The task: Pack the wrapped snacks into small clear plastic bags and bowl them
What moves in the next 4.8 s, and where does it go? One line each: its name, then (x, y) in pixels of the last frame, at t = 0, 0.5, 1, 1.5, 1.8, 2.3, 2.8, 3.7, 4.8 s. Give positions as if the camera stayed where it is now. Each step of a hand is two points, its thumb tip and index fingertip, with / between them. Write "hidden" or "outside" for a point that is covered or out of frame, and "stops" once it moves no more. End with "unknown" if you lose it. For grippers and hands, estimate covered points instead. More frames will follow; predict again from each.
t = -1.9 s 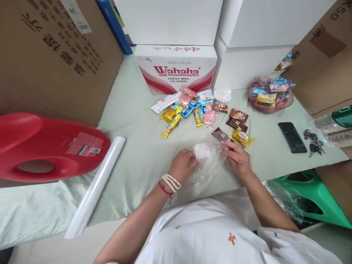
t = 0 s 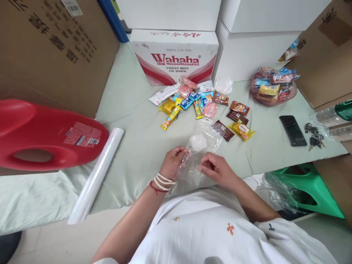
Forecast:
clear plastic wrap sheet: (195, 158) (186, 158) (188, 154) (188, 154) (186, 154) (163, 167) (190, 157) (176, 161) (176, 161)
dark brown chocolate packet: (223, 130) (223, 130) (223, 130) (223, 130) (223, 130) (223, 130) (219, 127) (235, 116) (171, 158)
dark brown chocolate packet: (237, 117) (237, 117) (237, 117) (237, 117) (237, 117) (237, 117) (237, 117) (235, 114) (171, 157)
left hand: (190, 150)/(189, 153) (169, 149)/(167, 147) (177, 173)/(183, 182) (186, 175)/(184, 180) (180, 184)/(176, 186) (130, 153)/(121, 153) (172, 165)/(168, 149) (164, 168)/(166, 153) (155, 172)/(152, 155)
right hand: (199, 168)/(202, 167) (195, 173)/(194, 176) (193, 173)/(188, 175) (191, 177)/(187, 176) (192, 175)/(190, 176) (196, 140)/(202, 144) (216, 123)/(219, 126) (237, 122)/(241, 115) (177, 162)/(173, 149)

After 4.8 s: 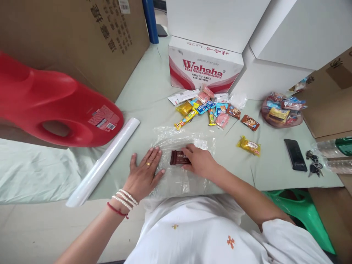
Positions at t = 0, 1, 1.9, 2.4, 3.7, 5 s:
clear plastic wrap sheet: (181, 163) (181, 163) (181, 163) (181, 163) (199, 145) (200, 146)
clear plastic wrap sheet: (200, 144) (223, 137) (228, 136) stops
dark brown chocolate packet: (180, 158) (187, 157) (184, 156) (193, 148) (199, 148) (199, 147)
dark brown chocolate packet: (180, 156) (187, 156) (184, 157) (193, 147) (199, 147) (199, 147)
left hand: (162, 168)/(163, 151) (156, 170)/(157, 152) (167, 161)/(171, 146) (175, 157)/(179, 142) (177, 150)/(187, 142) (194, 151)/(200, 149)
right hand: (186, 162)/(184, 150) (228, 136)/(230, 134) (190, 161)/(188, 153) (199, 154)/(197, 146) (199, 130)/(198, 124) (204, 156)/(194, 156)

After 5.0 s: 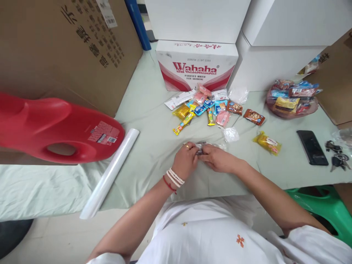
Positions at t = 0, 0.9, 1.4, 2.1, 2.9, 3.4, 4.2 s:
clear plastic wrap sheet: (200, 149) (185, 149) (194, 138) (284, 87) (280, 88) stops
clear plastic wrap sheet: (231, 135) (231, 135) (231, 135) (231, 135) (240, 127) (214, 146) (219, 140)
dark brown chocolate packet: (200, 150) (185, 150) (192, 139) (284, 88) hidden hidden hidden
dark brown chocolate packet: (200, 150) (185, 150) (192, 139) (284, 88) hidden hidden hidden
left hand: (195, 155)/(200, 152) (177, 162)/(182, 156) (173, 165)/(176, 162) (173, 169)/(176, 164) (178, 160)/(180, 160) (216, 145)/(212, 147) (201, 139)/(198, 145)
right hand: (205, 159)/(195, 160) (184, 158)/(187, 148) (195, 144)/(190, 137) (282, 82)/(281, 87) (235, 123)/(237, 123) (216, 142)/(212, 143) (240, 138)/(240, 142)

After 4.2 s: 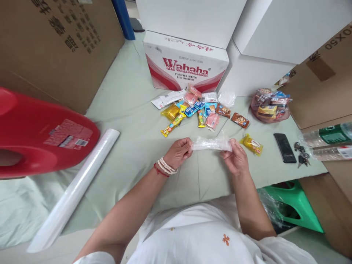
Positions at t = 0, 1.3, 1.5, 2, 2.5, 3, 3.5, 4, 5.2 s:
clear plastic wrap sheet: (211, 144) (216, 139) (204, 142) (205, 146) (206, 147) (205, 143) (212, 143) (204, 143) (200, 146)
left hand: (194, 142)/(189, 149) (194, 140)/(186, 147) (197, 142)/(193, 150) (198, 141)/(195, 151) (199, 142)/(196, 154) (199, 143)/(194, 150) (201, 149)/(196, 153) (207, 154)/(194, 138) (192, 143)/(182, 134)
right hand: (230, 142)/(229, 145) (220, 139)/(220, 141) (207, 148)/(204, 150) (212, 150)/(209, 151) (215, 151)/(212, 151) (214, 150)/(216, 146) (224, 145)/(225, 144) (216, 146)/(217, 146) (213, 145)/(215, 146)

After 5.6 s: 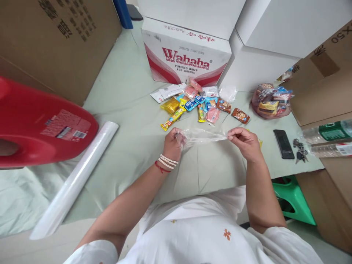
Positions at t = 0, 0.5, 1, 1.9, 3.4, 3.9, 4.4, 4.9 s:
clear plastic wrap sheet: (202, 136) (198, 134) (195, 138) (195, 144) (200, 158) (198, 158) (201, 159) (201, 159)
orange-brown snack packet: (240, 116) (240, 116) (240, 116) (240, 116) (240, 116) (240, 116) (239, 114) (225, 102)
left hand: (186, 134)/(182, 136) (183, 137)/(184, 136) (179, 141)/(175, 133) (184, 156)/(182, 158) (177, 149)/(181, 145) (174, 154)/(177, 146) (182, 159)/(184, 143) (181, 158)/(184, 144)
right hand: (228, 138)/(229, 136) (212, 137)/(209, 138) (208, 142)/(209, 143) (206, 141)/(204, 143) (212, 132)/(209, 136) (219, 127)/(218, 132) (235, 119)/(240, 113) (224, 109)/(226, 101)

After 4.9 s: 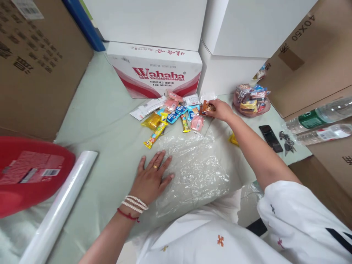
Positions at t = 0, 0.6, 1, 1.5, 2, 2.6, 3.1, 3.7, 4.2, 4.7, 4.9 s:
clear plastic wrap sheet: (191, 170) (191, 170) (191, 170) (191, 170) (189, 163) (186, 157) (189, 158) (194, 159) (187, 162) stops
orange-brown snack packet: (208, 108) (210, 132) (184, 165) (189, 168) (191, 167) (191, 167) (187, 165) (194, 163) (187, 163) stops
orange-brown snack packet: (206, 109) (208, 132) (182, 166) (187, 170) (190, 168) (190, 168) (187, 166) (194, 164) (187, 164) stops
right hand: (209, 115)/(209, 106) (210, 141)/(204, 128) (191, 165)/(183, 157) (197, 179)/(188, 159) (221, 185)/(217, 187) (210, 153)/(204, 149) (190, 165)/(182, 158) (192, 142)/(191, 141) (195, 173)/(182, 169) (196, 173)/(180, 167) (196, 174)/(181, 171)

